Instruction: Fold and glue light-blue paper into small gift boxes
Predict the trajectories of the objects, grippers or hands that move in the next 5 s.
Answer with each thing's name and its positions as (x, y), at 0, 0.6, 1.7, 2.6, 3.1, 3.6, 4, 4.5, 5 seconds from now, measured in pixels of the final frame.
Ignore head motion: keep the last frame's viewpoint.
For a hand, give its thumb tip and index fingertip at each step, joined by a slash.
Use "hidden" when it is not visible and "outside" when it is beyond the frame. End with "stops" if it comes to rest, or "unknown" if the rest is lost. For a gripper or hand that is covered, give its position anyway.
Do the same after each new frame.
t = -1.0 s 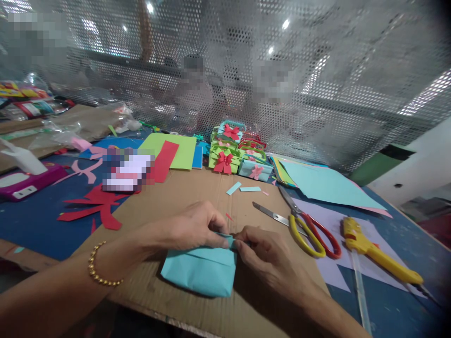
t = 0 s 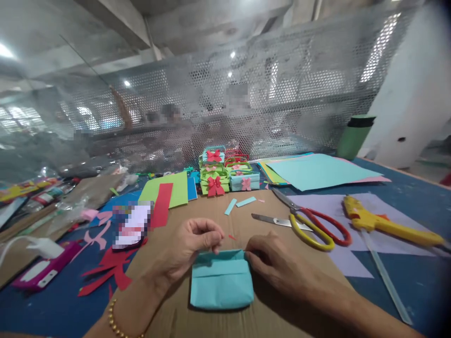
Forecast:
light-blue paper gift box: (221, 280) (222, 279) (228, 307) (238, 239) (237, 243) (223, 245) (220, 277) (221, 322) (221, 321)
left hand: (229, 237)/(221, 241) (225, 235)/(224, 244) (231, 272)/(238, 278) (229, 232)/(231, 230) (225, 225)/(226, 225) (218, 223)/(215, 224) (222, 246)/(221, 244) (230, 288)/(226, 280) (231, 283)/(227, 279)
right hand: (247, 251)/(249, 267) (249, 251)/(259, 272) (250, 268)/(253, 281) (261, 240)/(250, 242) (260, 235)/(266, 253) unknown

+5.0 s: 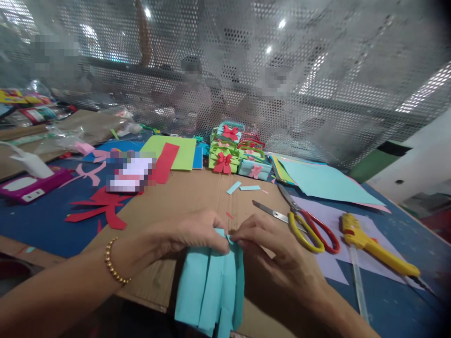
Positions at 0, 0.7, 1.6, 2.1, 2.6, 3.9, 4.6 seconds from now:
light-blue paper gift box: (211, 282) (211, 281) (229, 242) (227, 242) (226, 241) (227, 270) (224, 244)
left hand: (227, 254)/(223, 249) (227, 247)/(222, 248) (236, 260)/(226, 250) unknown
right hand: (243, 240)/(232, 246) (254, 244)/(230, 247) (237, 252)/(240, 253) unknown

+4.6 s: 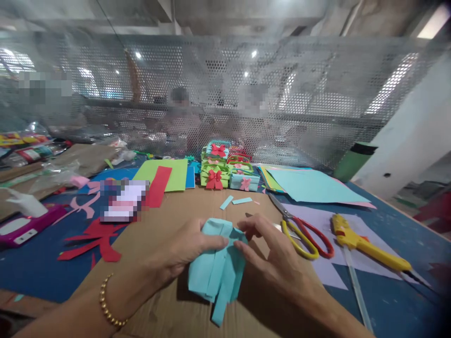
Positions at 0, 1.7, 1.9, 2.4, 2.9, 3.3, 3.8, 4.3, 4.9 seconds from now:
light-blue paper gift box: (217, 263) (213, 272) stops
yellow hot glue gun: (365, 246) hidden (290, 257) (276, 253) (277, 254) (281, 256) (300, 257) (344, 260) (344, 260)
left hand: (235, 245)/(233, 239) (225, 255)/(226, 248) (226, 255)/(227, 245) (223, 255)/(222, 246) (225, 256)/(224, 246) (224, 256)/(224, 247) (223, 253)/(218, 250) stops

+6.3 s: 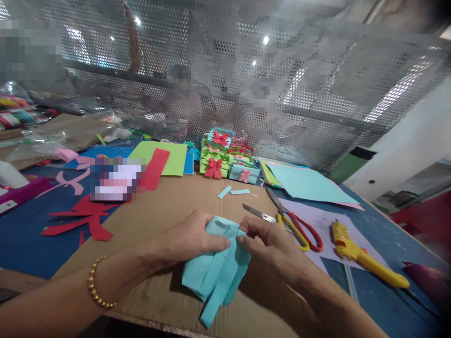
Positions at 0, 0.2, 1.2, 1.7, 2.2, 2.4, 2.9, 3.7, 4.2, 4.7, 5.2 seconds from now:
light-blue paper gift box: (216, 264) (215, 264) (215, 262) (215, 263) (216, 262) (215, 264) (215, 270) (223, 239) (228, 246) (237, 248) (235, 264)
left hand: (237, 246)/(231, 246) (235, 245)/(232, 244) (231, 245)/(227, 245) (232, 245)/(226, 243) (232, 245)/(224, 246) (233, 247)/(225, 247) (236, 251)/(227, 248) (233, 220)/(227, 218) (223, 202)/(222, 210) (230, 213)/(230, 222) (234, 224)/(231, 236)
right hand: (237, 236)/(241, 246) (237, 236)/(242, 247) (239, 224)/(255, 245) (237, 230)/(250, 249) (239, 238)/(244, 247) (240, 238)/(243, 247) (235, 240)/(244, 251) (237, 245)/(225, 248) (247, 236)/(238, 249) (251, 227)/(245, 248) (248, 224)/(242, 238)

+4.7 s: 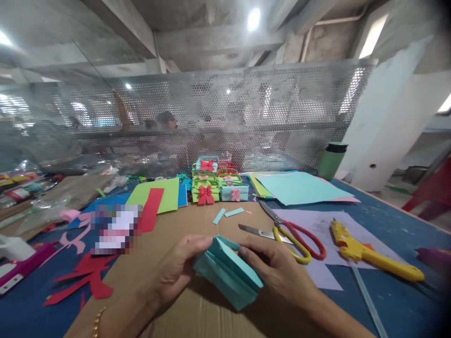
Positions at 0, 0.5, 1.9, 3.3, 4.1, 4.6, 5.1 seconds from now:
light-blue paper gift box: (228, 273) (228, 292) (239, 295) (221, 243) (223, 257) stops
left hand: (214, 238)/(220, 248) (218, 249)/(220, 262) (218, 252)/(226, 270) (201, 218)/(209, 224) (216, 237)/(221, 232) (217, 233)/(221, 235) (219, 238)/(220, 235)
right hand: (237, 248)/(237, 271) (235, 246)/(233, 262) (242, 235)/(233, 234) (253, 239)/(242, 215) (241, 246)/(224, 236) (237, 246)/(223, 239) (237, 245)/(227, 242)

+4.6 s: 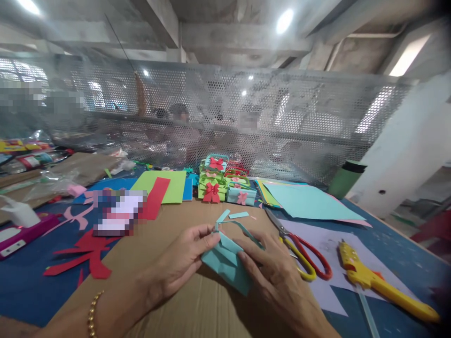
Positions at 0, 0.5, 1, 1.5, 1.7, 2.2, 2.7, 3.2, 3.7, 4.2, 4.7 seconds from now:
light-blue paper gift box: (228, 261) (228, 261) (228, 261) (225, 259) (224, 257) (226, 263) (233, 267) (233, 268) (238, 269) (237, 274) (235, 262)
left hand: (226, 235)/(228, 236) (227, 239)/(227, 237) (223, 248)/(230, 240) (219, 245)/(228, 238) (218, 244)/(228, 236) (227, 233)/(233, 239) (228, 262)/(234, 241) (237, 252)/(235, 233) (242, 261)/(239, 250) (237, 254)/(239, 242) (228, 241)/(229, 229)
right hand: (243, 251)/(229, 241) (244, 250)/(232, 244) (248, 251)/(230, 237) (252, 255)/(228, 236) (251, 258)/(227, 238) (247, 255)/(227, 236) (244, 252)/(228, 237) (243, 252)/(228, 238) (245, 251)/(244, 253) (247, 257)/(230, 245) (270, 246)/(256, 230)

